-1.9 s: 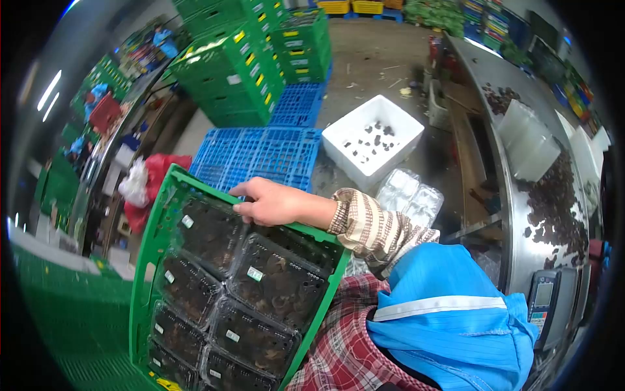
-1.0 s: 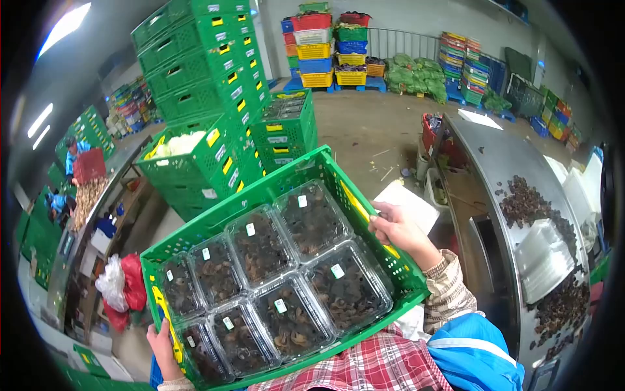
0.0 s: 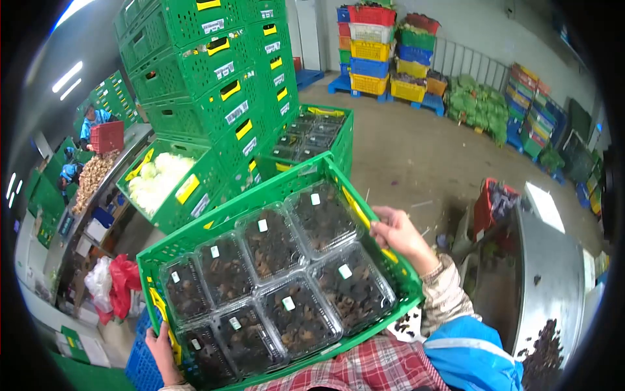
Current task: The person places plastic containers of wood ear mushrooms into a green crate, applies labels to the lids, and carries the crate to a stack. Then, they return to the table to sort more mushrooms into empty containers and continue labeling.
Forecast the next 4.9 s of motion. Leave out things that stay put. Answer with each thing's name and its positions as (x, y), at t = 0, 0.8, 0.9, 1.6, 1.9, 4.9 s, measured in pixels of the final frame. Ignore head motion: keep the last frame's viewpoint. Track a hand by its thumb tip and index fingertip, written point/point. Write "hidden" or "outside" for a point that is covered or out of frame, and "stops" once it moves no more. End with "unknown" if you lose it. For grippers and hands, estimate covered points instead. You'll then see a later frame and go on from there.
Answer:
green crate of packed mushroom containers: (276, 279) (321, 154) (319, 146) (317, 105) (318, 105) hidden
left hand: (163, 323)/(165, 326) (219, 221)/(220, 231) (227, 215)/(227, 224) (256, 139)/(260, 144) (273, 124)/(279, 130) unknown
right hand: (373, 224)/(369, 209) (367, 116)/(361, 114) (359, 109)/(353, 108) (334, 82)/(330, 84) (321, 82)/(323, 85) unknown

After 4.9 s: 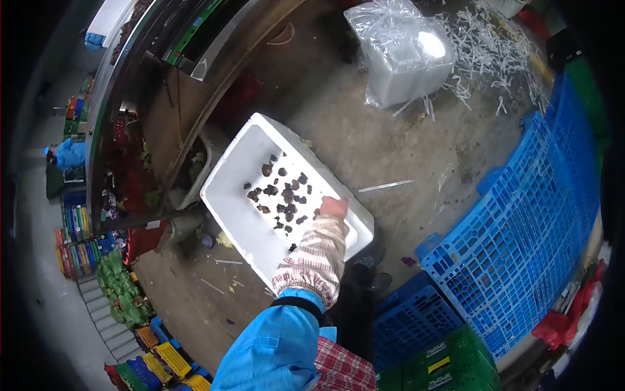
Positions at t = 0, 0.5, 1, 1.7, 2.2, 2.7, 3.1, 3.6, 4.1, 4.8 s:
white foam box: hidden hidden hidden (284, 179) (277, 192) stops

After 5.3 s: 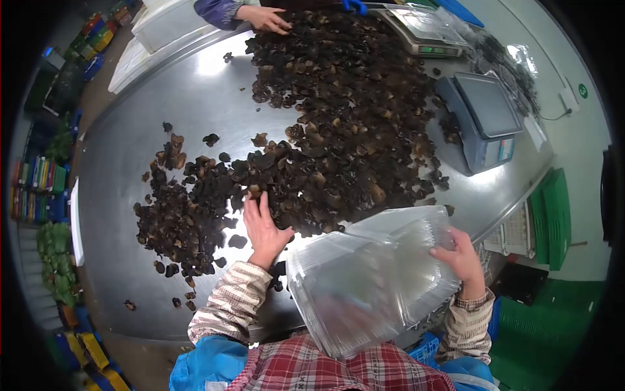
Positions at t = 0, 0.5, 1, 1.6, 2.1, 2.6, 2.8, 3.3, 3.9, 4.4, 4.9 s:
stack of clear clamshell containers: (371, 279) (366, 271) (369, 272) (368, 272) (370, 272) (372, 265) (368, 262) (361, 264) (342, 261) (343, 267) (343, 262)
heap of wood ear mushrooms: (229, 200) (215, 198) (193, 205) (193, 205) (193, 205) (189, 210) (211, 190) (202, 179) (238, 165) (228, 189) (228, 189)
left hand: (289, 227)/(264, 194) (279, 177)/(269, 157) (282, 122)/(287, 125) (284, 156)/(282, 161) (257, 150)/(263, 161) (196, 249)/(164, 244) (262, 209)/(222, 195) (195, 186)/(185, 179) (147, 166)/(143, 166) (143, 207)/(141, 202) (188, 358)/(180, 357)
right hand: (433, 253)/(432, 230) (425, 248)/(424, 219) (426, 251)/(426, 226) (425, 248)/(424, 224) (428, 248)/(430, 222) (438, 242)/(443, 222) (434, 241)/(439, 223) (429, 243)/(434, 226) (408, 246)/(424, 227) (408, 249)/(420, 229) (417, 254)/(423, 232)

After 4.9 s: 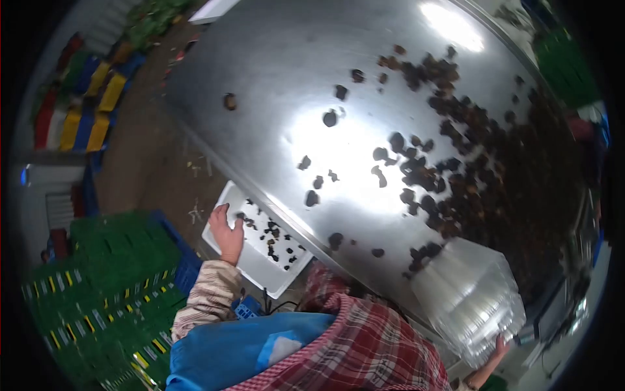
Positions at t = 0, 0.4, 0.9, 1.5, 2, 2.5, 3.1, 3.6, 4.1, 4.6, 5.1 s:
stack of clear clamshell containers: (469, 298) (470, 298) (461, 307) (457, 317) (457, 317) (453, 317) (457, 313) (438, 328) (439, 341) (451, 330) (456, 326)
heap of wood ear mushrooms: (454, 156) (454, 156) (454, 156) (492, 194) (499, 201) (499, 201) (499, 201) (504, 221) (531, 211) (523, 180) (521, 188)
single brown wood ear mushroom: (229, 102) (229, 102) (303, 120) hidden hidden hidden hidden hidden hidden hidden hidden
left hand: (235, 213)/(227, 202) (235, 106)/(223, 97) (312, 126)/(309, 121) (458, 196)/(461, 185) (470, 182)/(474, 176) (457, 190)/(461, 187) (346, 235)/(363, 207) (412, 275)/(437, 230) (534, 210)/(523, 184) (377, 103)/(373, 81) (507, 200)/(510, 181)
right hand: (501, 338)/(502, 329) (500, 342)/(503, 334) (494, 342)/(495, 338) (494, 343)/(496, 336) (496, 342)/(497, 334) (494, 344)/(495, 337) (494, 344)/(495, 338) (480, 360)/(486, 351) (476, 366)/(479, 359) (496, 350)/(494, 341) (500, 347)/(500, 337)

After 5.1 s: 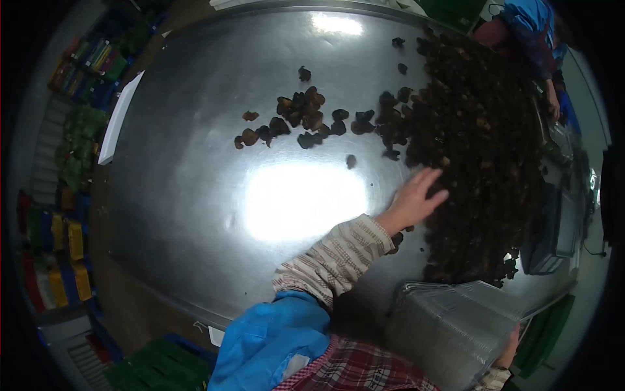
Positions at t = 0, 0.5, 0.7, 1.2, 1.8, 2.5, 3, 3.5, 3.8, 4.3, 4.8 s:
stack of clear clamshell containers: (454, 332) (454, 332) (454, 332) (454, 332) (452, 334) (459, 317) (457, 325) (455, 330) (454, 326) (446, 333) (447, 330)
heap of wood ear mushrooms: (459, 156) (464, 159) (464, 159) (464, 159) (464, 159) (464, 159) (464, 159) (464, 159) (464, 159) (473, 168) (482, 159)
large dark wood ear mushroom: (311, 140) (327, 128) (330, 130) (324, 145) (322, 146) hidden hidden hidden hidden hidden hidden
left hand: (441, 197)/(435, 174) (329, 119)/(324, 122) (318, 125)/(324, 122) (313, 136)/(316, 130) (327, 160)/(329, 153) (197, 309)/(197, 322) (202, 217)/(185, 212) (237, 91)/(253, 93) (233, 102)/(243, 101) (434, 104)/(424, 92) (508, 228)/(523, 198)
right hand: (513, 327)/(510, 315) (513, 325)/(511, 314) (512, 325)/(509, 314) (514, 327)/(509, 314) (513, 327)/(511, 314) (530, 309)/(526, 296) (519, 328)/(512, 316) (515, 328)/(512, 314) (516, 334)/(515, 321) (504, 328)/(510, 314) (504, 326)/(509, 312)

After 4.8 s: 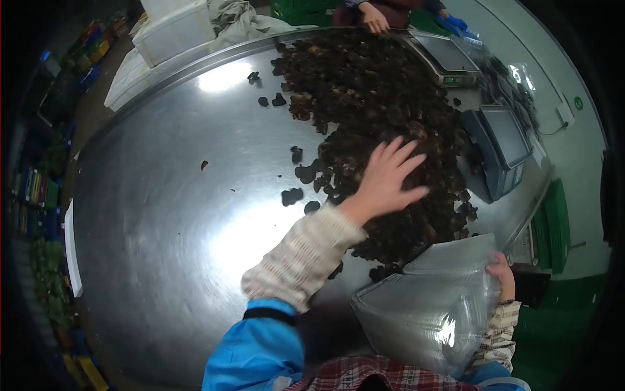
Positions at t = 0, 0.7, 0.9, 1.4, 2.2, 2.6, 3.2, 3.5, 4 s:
stack of clear clamshell containers: (430, 305) (436, 305) (437, 301) (440, 303) (417, 324) (379, 340) (343, 282) (323, 262) (386, 293)
single clear clamshell container: hidden hidden hidden hidden (388, 293) (336, 296) (400, 342) (386, 340) (386, 340)
heap of wood ear mushrooms: (376, 137) (392, 138) (386, 129) (398, 136) stops
left hand: (422, 192)/(422, 154) (406, 181)/(378, 145) (446, 155)/(423, 116) (310, 152)/(283, 143) (330, 341)/(337, 321) (325, 325)/(330, 311) (324, 340)/(314, 333) (306, 321)/(292, 323) (350, 354)/(334, 352)
right hand: (487, 271)/(487, 253) (484, 270)/(479, 251) (483, 265)/(477, 248) (486, 268)/(476, 252) (473, 285)/(464, 271) (460, 328)/(452, 302) (436, 371)/(433, 368) outside (480, 349)/(478, 348)

